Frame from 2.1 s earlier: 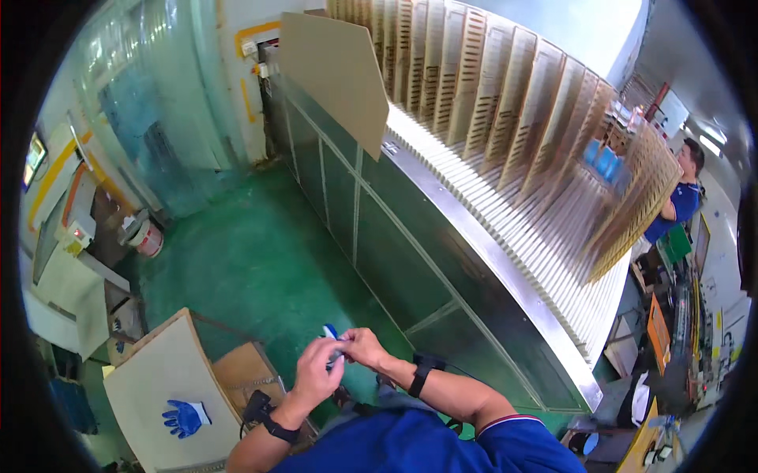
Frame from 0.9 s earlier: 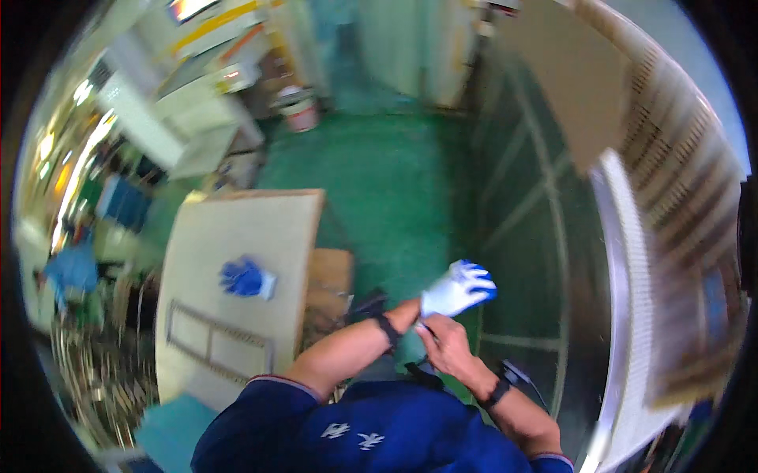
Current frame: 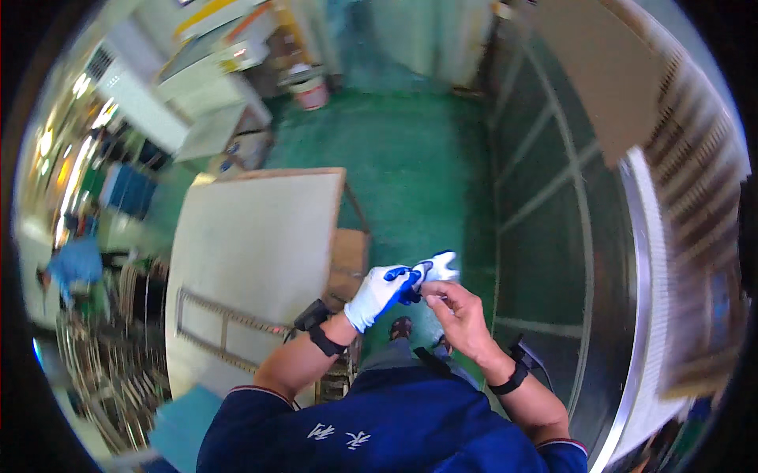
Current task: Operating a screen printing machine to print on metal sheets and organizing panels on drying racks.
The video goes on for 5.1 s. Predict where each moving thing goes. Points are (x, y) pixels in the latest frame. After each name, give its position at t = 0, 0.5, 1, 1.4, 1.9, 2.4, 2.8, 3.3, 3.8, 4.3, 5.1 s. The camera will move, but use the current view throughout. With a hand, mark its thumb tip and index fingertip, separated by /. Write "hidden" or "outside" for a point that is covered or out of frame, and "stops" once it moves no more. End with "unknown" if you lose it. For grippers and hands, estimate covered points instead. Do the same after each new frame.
left hand: (409, 276)/(414, 281) (515, 370)/(527, 362) (513, 429)/(521, 425) outside outside outside unknown
right hand: (433, 302)/(429, 291) (521, 380)/(523, 371) (505, 433)/(507, 427) outside outside outside outside outside unknown

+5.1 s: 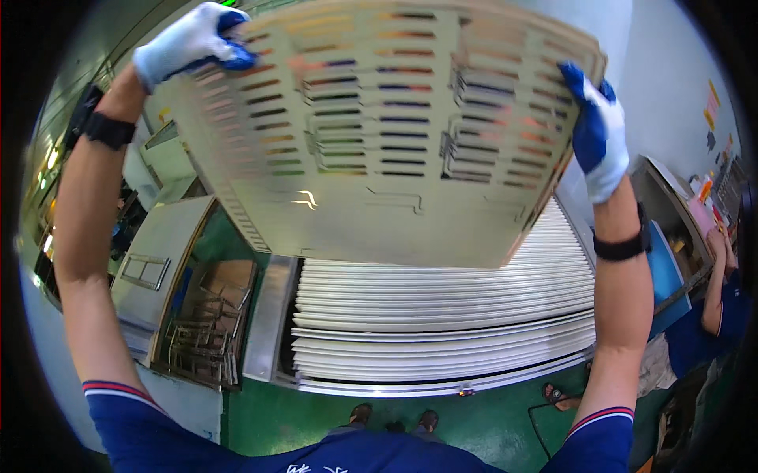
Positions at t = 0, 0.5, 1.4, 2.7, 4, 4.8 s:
bunch of copper-patterned panels: (385, 148) (308, 162) (470, 187) outside hidden hidden
left hand: (240, 63)/(240, 47) (164, 100)/(157, 71) (214, 195)/(219, 171) (623, 463)/(619, 465) (543, 458)/(530, 448) (222, 231)/(220, 226)
right hand: (572, 82)/(562, 64) (524, 147)/(519, 144) (585, 312)/(577, 305) unknown

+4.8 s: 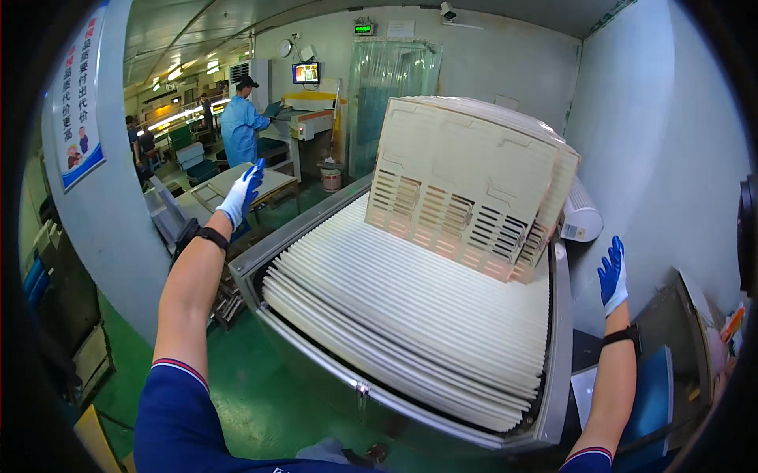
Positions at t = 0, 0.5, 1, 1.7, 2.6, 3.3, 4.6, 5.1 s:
bunch of copper-patterned panels: (464, 183) (453, 184) (455, 182) (524, 193) (576, 287) hidden hidden hidden
left hand: (259, 165)/(263, 168) (355, 124)/(370, 135) (387, 144)/(388, 137) (391, 138)/(399, 129) (459, 252)/(468, 240) outside/(575, 471) unknown
right hand: (620, 248)/(616, 238) (576, 179)/(565, 184) (564, 177)/(569, 175) (667, 173)/(665, 160) (636, 382)/(637, 380) unknown

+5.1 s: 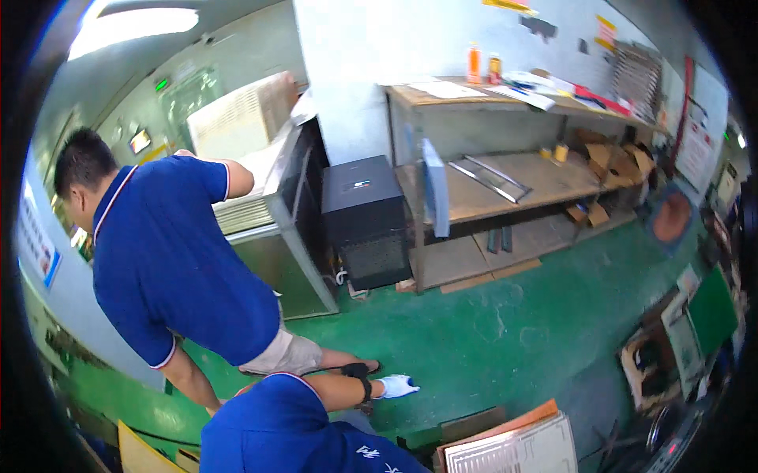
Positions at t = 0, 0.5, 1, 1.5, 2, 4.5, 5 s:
bunch of copper-patterned panels: (243, 122) (243, 122) (243, 122) (243, 122) (243, 122) (224, 129) (206, 148)
left hand: (421, 391)/(410, 388) (307, 366)/(304, 379) (217, 356)/(224, 362) (169, 355)/(176, 356) (151, 286)/(156, 289) (186, 135)/(189, 130) (177, 155)/(182, 144)
right hand: outside (468, 327)/(492, 326) (251, 178)/(257, 165) (159, 214)/(159, 203) (168, 206)/(170, 197) (192, 103)/(192, 97) (170, 124)/(178, 120)

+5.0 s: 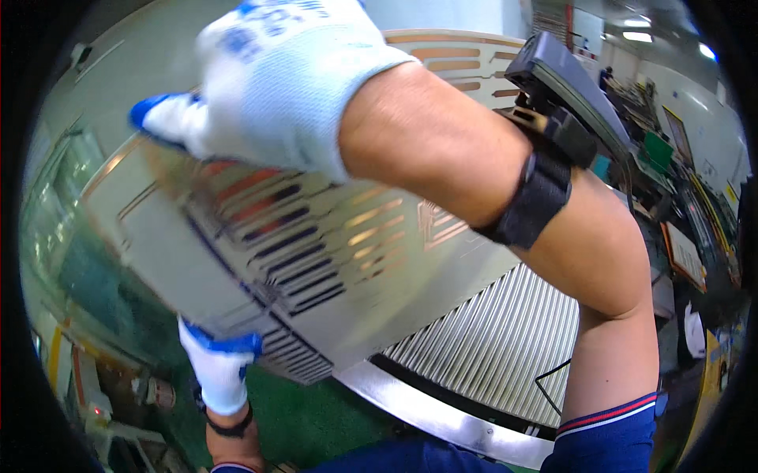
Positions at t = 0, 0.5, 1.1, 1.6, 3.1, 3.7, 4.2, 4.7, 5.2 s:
bunch of copper-patterned panels: (326, 236) (381, 215) (320, 207) (429, 208) (684, 365) (691, 264) (679, 216) (680, 213) (686, 210)
left hand: (257, 338)/(201, 281) (256, 310)/(214, 267) (241, 332)/(195, 297) (293, 338)/(260, 307) (671, 324)/(660, 328) (646, 246)/(640, 252) (637, 212)/(635, 215) (642, 219)/(640, 222) (646, 228)/(640, 230)
right hand: (161, 125)/(229, 94) (527, 149)/(509, 144) (544, 170)/(522, 168) (578, 180)/(547, 172) (689, 400)/(680, 396) (690, 288)/(682, 290) (684, 245)/(678, 246) (678, 253)/(676, 257) (677, 245)/(681, 249)

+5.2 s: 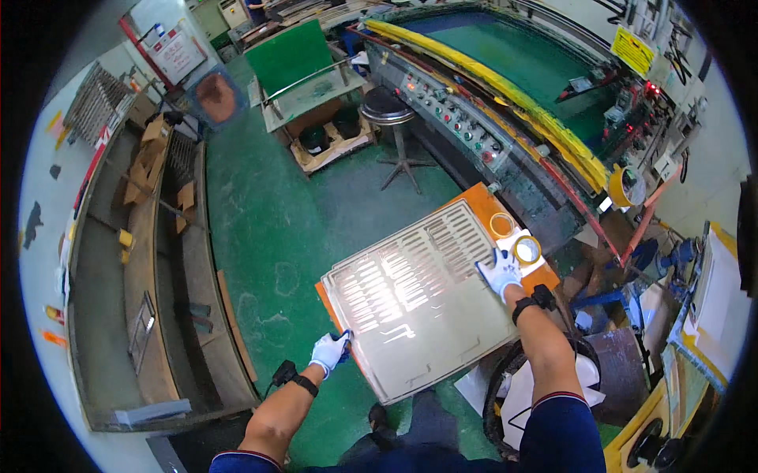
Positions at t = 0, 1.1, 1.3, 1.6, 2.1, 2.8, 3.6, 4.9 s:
bunch of copper-patterned panels: (420, 302) outside outside hidden hidden hidden hidden hidden
left hand: (349, 335)/(341, 346) (430, 468)/(420, 458) outside outside outside unknown
right hand: (479, 265)/(499, 249) outside outside outside outside unknown

